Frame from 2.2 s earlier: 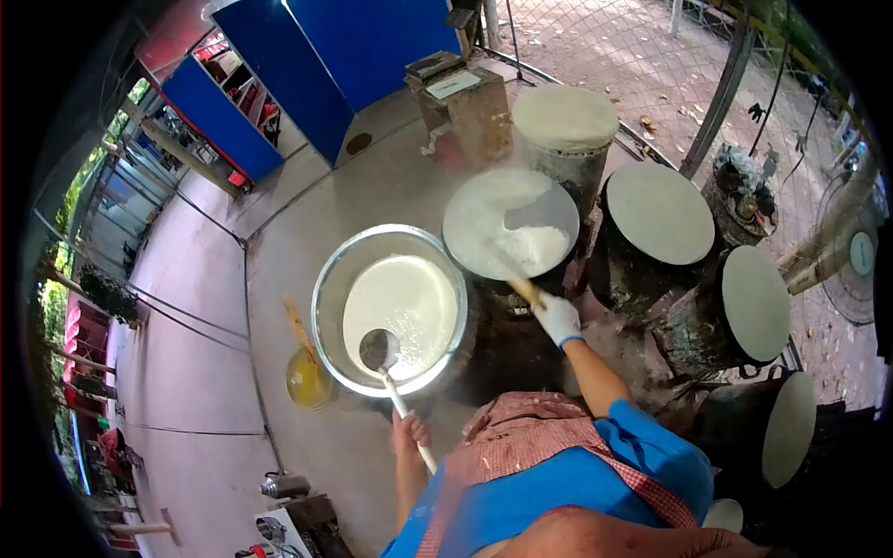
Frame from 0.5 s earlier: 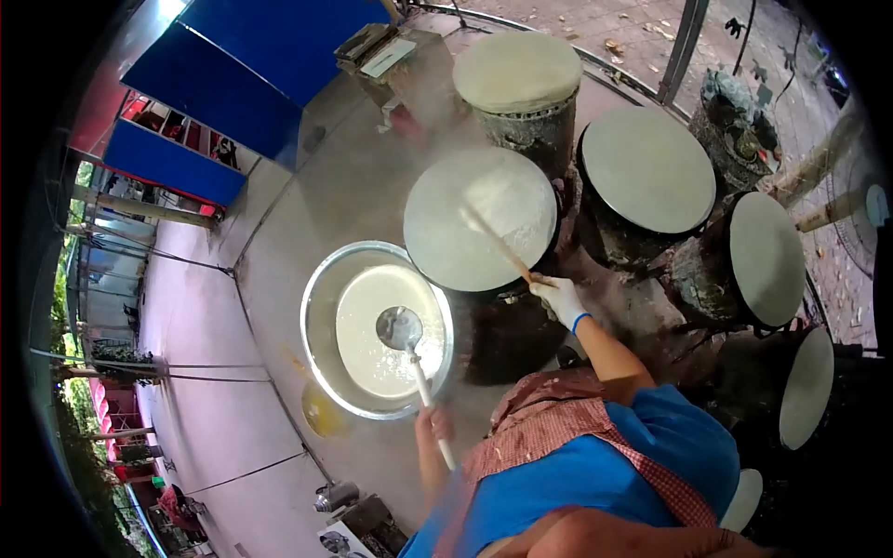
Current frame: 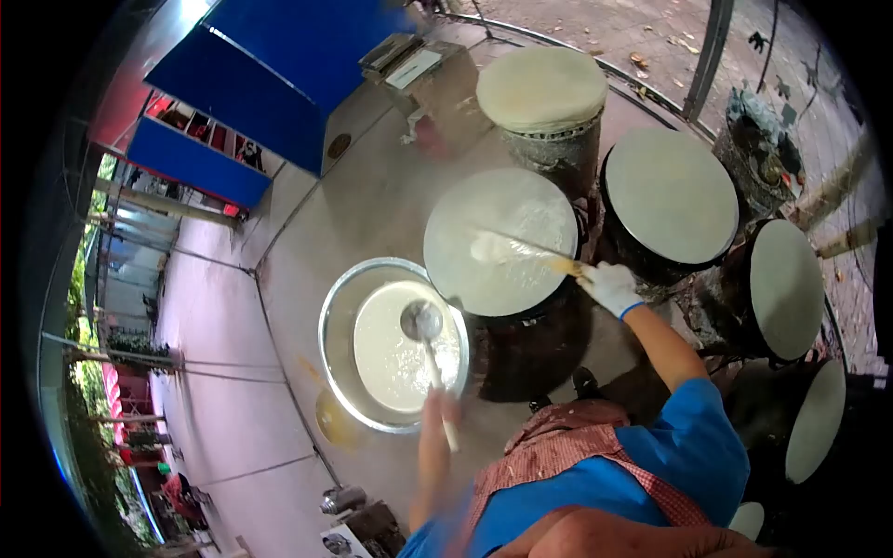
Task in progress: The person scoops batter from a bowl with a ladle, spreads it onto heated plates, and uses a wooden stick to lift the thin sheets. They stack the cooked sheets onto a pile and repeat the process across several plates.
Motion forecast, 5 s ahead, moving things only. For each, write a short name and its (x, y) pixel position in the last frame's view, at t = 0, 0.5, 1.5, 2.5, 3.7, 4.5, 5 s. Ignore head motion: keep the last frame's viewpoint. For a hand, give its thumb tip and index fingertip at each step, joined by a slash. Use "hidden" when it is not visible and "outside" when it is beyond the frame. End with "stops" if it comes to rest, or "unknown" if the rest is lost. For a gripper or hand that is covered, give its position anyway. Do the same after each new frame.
metal ladle with white handle: (431, 363) (465, 309) (484, 382) (743, 454) (745, 429) (742, 498) (735, 506)
flat wooden stick: (537, 252) (548, 280) (642, 299) (735, 512) hidden outside outside
thin round cooked sheet: (746, 523) (746, 523) (746, 523) (746, 523) outside outside outside
left hand: (441, 389)/(442, 378) (482, 315)/(475, 313) (475, 395)/(476, 411) (740, 446)/(737, 450) (737, 424)/(735, 434) (739, 495)/(731, 507) (731, 502)/(723, 513)
right hand: (583, 281)/(586, 273) (586, 324)/(592, 313) (639, 359)/(653, 361) (682, 544)/(683, 552) unknown

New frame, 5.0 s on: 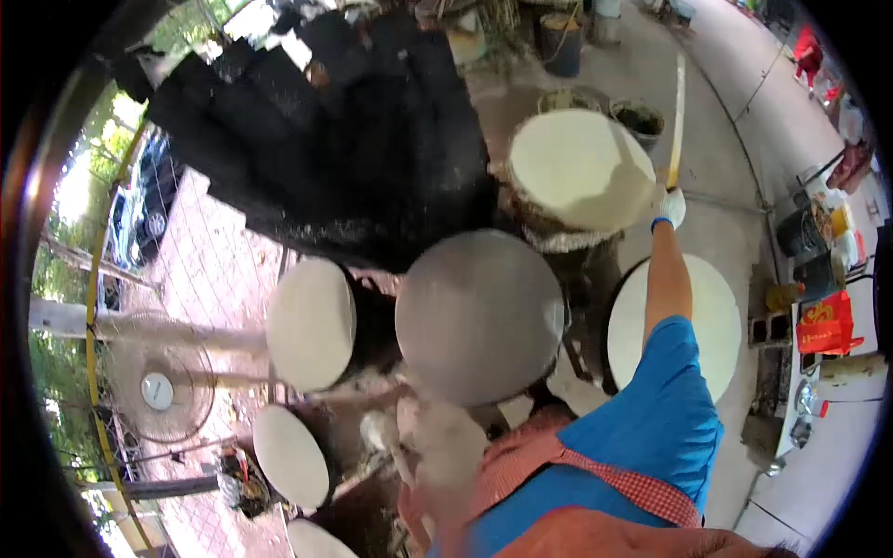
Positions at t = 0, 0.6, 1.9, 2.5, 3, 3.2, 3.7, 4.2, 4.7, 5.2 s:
metal ladle with white handle: (399, 467) (399, 514) (417, 543) (313, 513) (306, 497) (303, 491) (304, 491) (327, 522) outside outside
flat wooden stick: (677, 128) (583, 331) (362, 370) (321, 317) (211, 375) (234, 367) (296, 344) (271, 417) (357, 545) outside
left hand: (401, 481)/(410, 489) (403, 526)/(406, 540) (427, 550)/(422, 543) (323, 531)/(323, 519) (315, 522)/(320, 512) (309, 512)/(311, 499) (310, 510)/(311, 501) (331, 532)/(334, 521) outside outside
right hand: (659, 180)/(668, 193) (579, 372)/(585, 383) (392, 404)/(395, 402) (357, 365)/(359, 359) (250, 401)/(252, 398) (314, 395)/(312, 385) (332, 395)/(335, 390) (309, 433)/(307, 415) (375, 515)/(375, 510) outside

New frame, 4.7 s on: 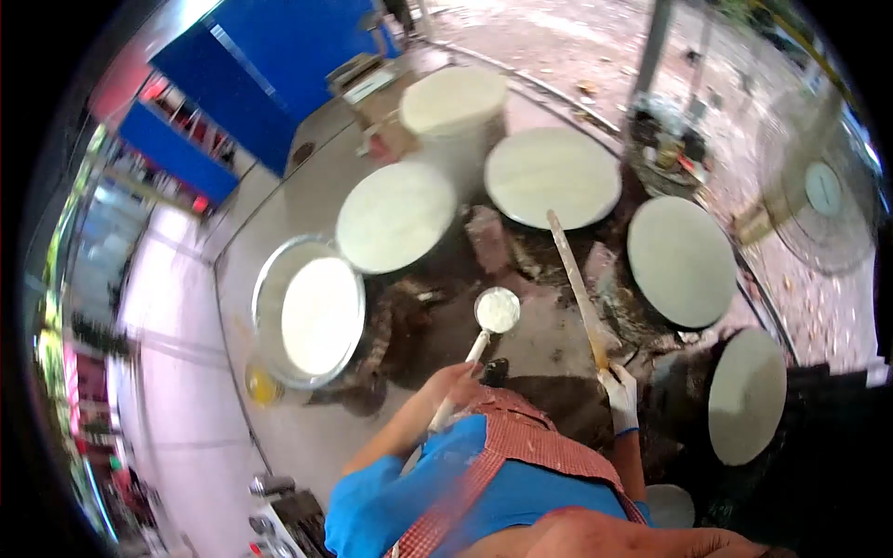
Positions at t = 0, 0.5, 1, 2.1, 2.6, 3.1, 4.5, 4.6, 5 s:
metal ladle with white handle: (477, 349) (288, 350) (310, 358) (222, 314) (254, 294) (509, 426) (656, 471) (650, 460) (651, 469)
flat wooden stick: (579, 293) (345, 293) (319, 338) (271, 307) (309, 300) (492, 506) outside outside (650, 554)
left hand: (468, 362)/(484, 364) (295, 372)/(296, 356) (311, 359)/(313, 365) (222, 326)/(224, 326) (250, 314)/(256, 304) (502, 414)/(506, 434) (635, 457)/(660, 465) (626, 441)/(650, 450) (626, 450)/(651, 460)
right hand: (603, 372)/(604, 366) (387, 309)/(398, 297) (335, 342)/(345, 336) (295, 332)/(311, 324) (330, 359)/(349, 352) (456, 543)/(467, 543) outside (601, 556)/outside outside/(604, 557)

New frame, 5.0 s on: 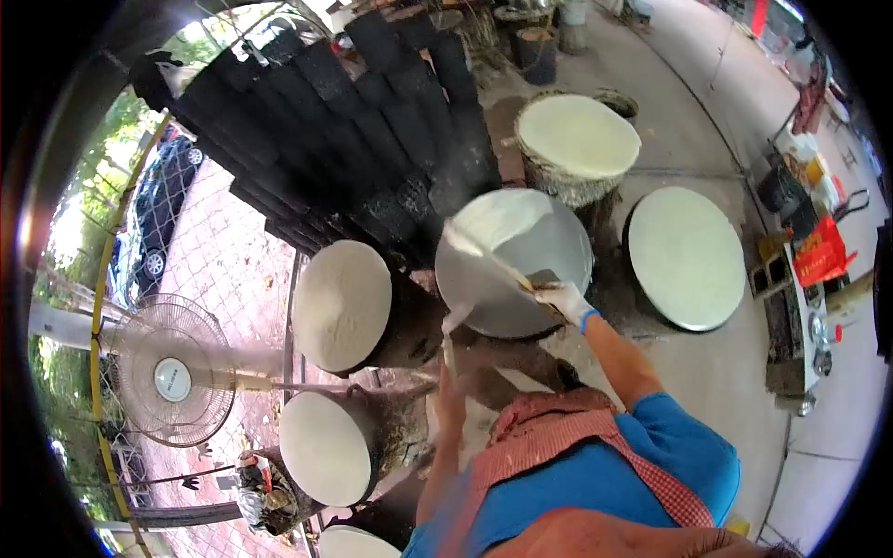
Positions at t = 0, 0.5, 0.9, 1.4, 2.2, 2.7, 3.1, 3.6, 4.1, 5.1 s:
metal ladle with white handle: (449, 352) (450, 370) (454, 398) (457, 411) (461, 443) (443, 446) (431, 467) (429, 482) (453, 452) (476, 431)
flat wooden stick: (493, 258) (534, 211) (516, 209) (503, 252) (494, 247) (609, 301) (550, 329) (576, 304) (558, 306) (544, 279)
left hand: (461, 389)/(444, 365) (483, 404)/(459, 389) (490, 423)/(468, 412) (494, 426)/(472, 419) (497, 456)/(482, 451) (468, 469)/(452, 457) (459, 495)/(441, 478) (458, 506)/(445, 493) (477, 475)/(465, 464) (495, 452)/(492, 446)
right hand: (539, 292)/(539, 286) (576, 240)/(571, 240) (563, 235)/(562, 237) (560, 246)/(562, 248) (543, 236)/(540, 237) (663, 350)/(660, 344) (590, 382)/(592, 369) (604, 346)/(606, 338) (581, 334)/(583, 323) (571, 302)/(572, 297)

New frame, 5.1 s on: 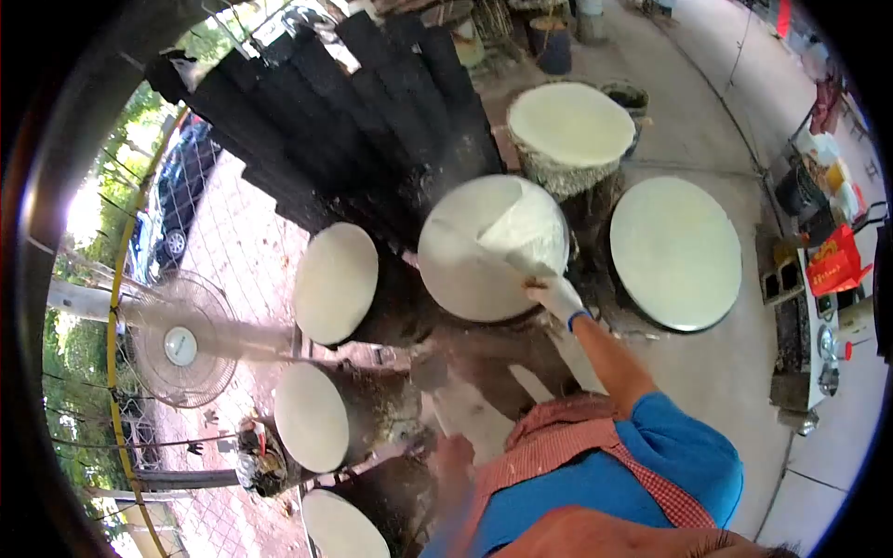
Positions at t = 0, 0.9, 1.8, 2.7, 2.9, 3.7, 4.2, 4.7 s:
metal ladle with white handle: (438, 409) (415, 378) (432, 374) (441, 545) (443, 556) (372, 470) (351, 439) (350, 439)
flat wooden stick: (511, 265) (540, 252) (457, 308) (358, 476) (355, 491) (335, 237) (299, 224) (284, 230)
left hand: (454, 431)/(453, 425) (425, 397)/(427, 411) (435, 385)/(440, 384) (452, 545)/(448, 539) outside/(452, 553) (382, 485)/(387, 472) (363, 455)/(363, 439) (361, 452)/(358, 437)
right hand: (536, 290)/(540, 284) (581, 277)/(580, 265) (531, 355)/(537, 336) (393, 454)/(389, 443) (387, 474)/(388, 462) (389, 256)/(394, 248) (335, 224)/(340, 217) (325, 225)/(328, 220)

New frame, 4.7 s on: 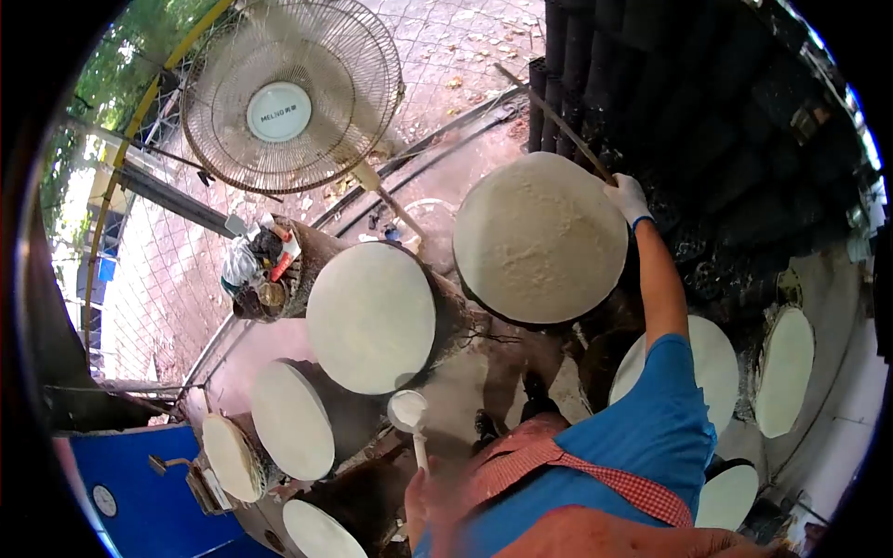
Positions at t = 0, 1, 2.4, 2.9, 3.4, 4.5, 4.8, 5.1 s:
metal ladle with white handle: (419, 446) (388, 463) (530, 483) (504, 494) (405, 554) outside outside outside
flat wooden stick: (555, 123) (447, 127) (764, 353) (776, 333) (433, 445) outside outside outside
thin round cooked sheet: (540, 239) (412, 337) (801, 399) (791, 399) hidden hidden hidden hidden
left hand: (420, 470)/(433, 459) (385, 479)/(390, 480) (529, 483)/(549, 482) (495, 512)/(512, 508) outside/(415, 556) outside outside outside
right hand: (606, 185)/(609, 180) (469, 215)/(487, 215) (767, 410)/(771, 405) (762, 391)/(768, 390) (498, 468)/(504, 457) outside outside outside

